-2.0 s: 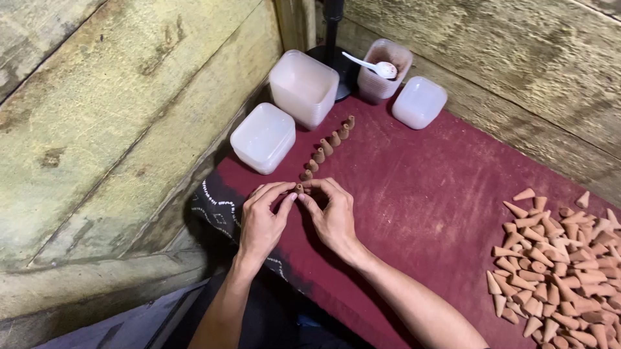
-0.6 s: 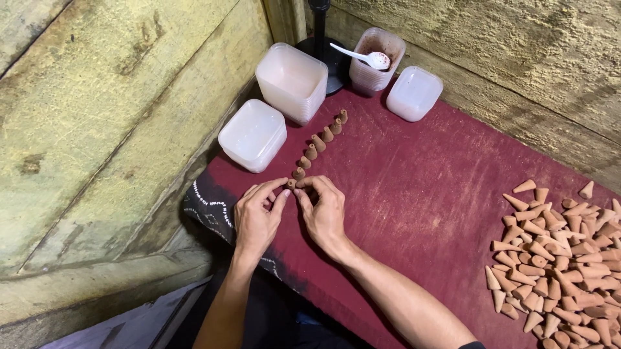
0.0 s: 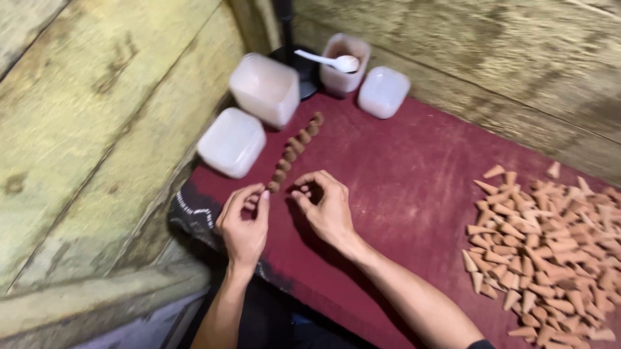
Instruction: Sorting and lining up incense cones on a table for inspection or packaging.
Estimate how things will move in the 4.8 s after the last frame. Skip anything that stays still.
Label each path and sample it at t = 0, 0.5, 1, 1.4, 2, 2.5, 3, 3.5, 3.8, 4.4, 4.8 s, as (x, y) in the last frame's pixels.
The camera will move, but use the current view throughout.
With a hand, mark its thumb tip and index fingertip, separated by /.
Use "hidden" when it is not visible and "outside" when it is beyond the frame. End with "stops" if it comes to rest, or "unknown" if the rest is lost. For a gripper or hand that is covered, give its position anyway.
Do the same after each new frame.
loose pile of incense cones: (543, 257) (543, 257) (523, 245) (511, 244) (515, 248) (514, 244) (506, 245) (506, 244) (504, 245) (498, 250) (495, 248)
left hand: (263, 192)/(260, 185) (452, 227)/(459, 217) (574, 336)/(617, 297) (552, 290)/(563, 266) (533, 239)/(555, 225) (516, 227)/(525, 192) (528, 234)/(532, 220) (615, 307)/(604, 263) (606, 318)/(589, 284) (543, 271)/(539, 263) (546, 236)/(550, 236)
right hand: (294, 194)/(295, 184) (503, 248)/(510, 235) (549, 327)/(607, 299) (569, 317)/(599, 299) (611, 307)/outside (552, 284)/(576, 259) (609, 282)/(603, 272) (617, 290)/outside (608, 288)/(600, 281) (577, 295)/(585, 278) (578, 289)/(588, 285)

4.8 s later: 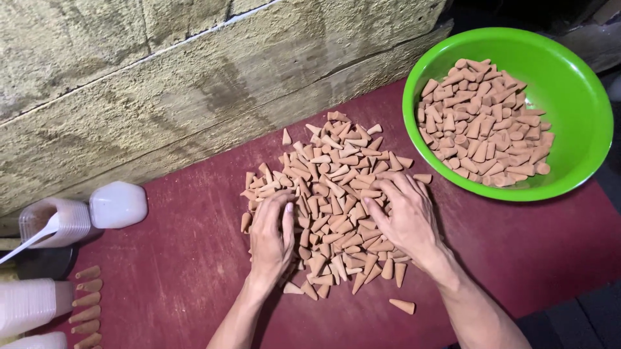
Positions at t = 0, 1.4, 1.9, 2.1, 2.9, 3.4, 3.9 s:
left hand: (289, 208)/(295, 201) (353, 237)/(348, 209) (334, 225)/(319, 207) (328, 229)/(315, 208) (305, 235)/(303, 197) (268, 232)/(270, 217) (266, 258)/(259, 234)
right hand: (368, 202)/(372, 193) (357, 215)/(356, 186) (359, 211)/(374, 197) (357, 223)/(361, 211) (337, 235)/(336, 206) (319, 281)/(303, 246) (325, 252)/(325, 219)

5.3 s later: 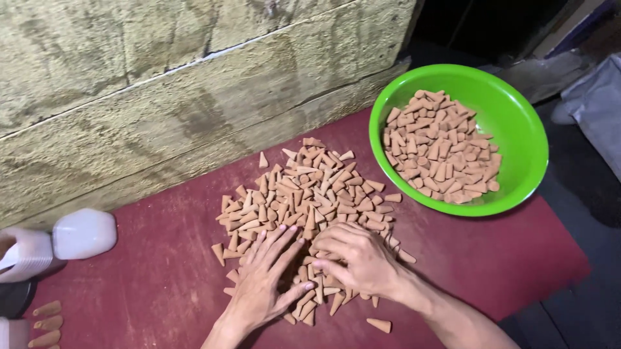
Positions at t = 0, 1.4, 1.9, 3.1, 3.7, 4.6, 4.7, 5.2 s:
left hand: (311, 285)/(301, 239) (338, 256)/(334, 237) (334, 253)/(327, 230) (304, 233)/(299, 221) (268, 212)/(258, 191) (335, 270)/(345, 239) (328, 260)/(330, 234) (256, 211)/(261, 202)
right hand: (314, 263)/(314, 249) (358, 215)/(353, 208) (342, 226)/(341, 213) (338, 242)/(325, 215) (333, 224)/(339, 184) (335, 223)/(334, 180) (334, 225)/(330, 195) (331, 231)/(333, 211)

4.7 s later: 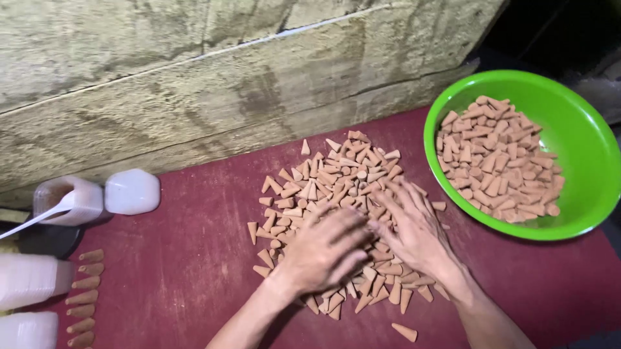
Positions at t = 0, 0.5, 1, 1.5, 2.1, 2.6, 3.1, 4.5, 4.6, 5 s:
brown incense cone: hidden hidden hidden (324, 252) (275, 285) outside outside outside outside outside
loose pile of incense cones: (344, 221) (349, 224) (345, 224) (349, 209) stops
left hand: (366, 255)/(371, 230) (293, 195)/(299, 188) (294, 193)/(299, 185) (326, 264)/(327, 246) (257, 308)/(252, 293) outside outside outside outside outside
right hand: (374, 222)/(373, 191) (367, 228)/(372, 207) (366, 227)/(370, 208) (338, 270)/(335, 252) (274, 302)/(267, 287) outside outside outside outside outside/(120, 344)

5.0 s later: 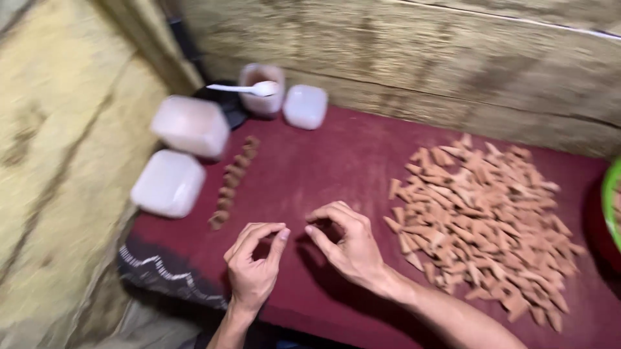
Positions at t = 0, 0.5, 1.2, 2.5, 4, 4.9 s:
loose pile of incense cones: (480, 223) (480, 223) (465, 222) (467, 223) (467, 223) (479, 223)
left hand: (284, 230)/(282, 229) (458, 238)/(454, 226) (494, 245)/(497, 234) (499, 252)/(505, 231) (479, 251)/(472, 203) (511, 264)/(520, 214)
right hand: (306, 227)/(309, 220) (505, 232)/(509, 228) (533, 249)/(538, 234) (562, 251)/(557, 256) (527, 250)/(526, 243) (506, 254)/(507, 245)

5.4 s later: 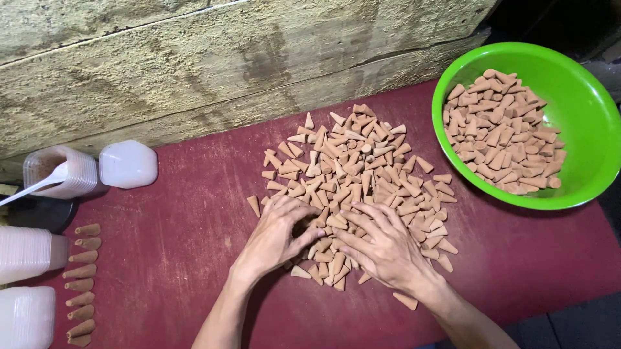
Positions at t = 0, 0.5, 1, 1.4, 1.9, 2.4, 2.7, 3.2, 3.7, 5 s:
left hand: (319, 233)/(318, 215) (332, 241)/(326, 211) (315, 227)/(319, 208) (304, 221)/(308, 203) (323, 207)/(321, 191) (364, 247)/(358, 230) (362, 252)/(368, 228) (357, 189)/(358, 155) (356, 210)/(358, 199) (340, 195)/(318, 140)
right hand: (342, 249)/(336, 234) (354, 230)/(360, 202) (370, 221)/(372, 210) (385, 209)/(382, 204) (386, 208)/(398, 192) (375, 232)/(379, 211) (368, 250)/(368, 221) (357, 191)/(358, 157) (366, 209)/(370, 197) (369, 200)/(368, 183)

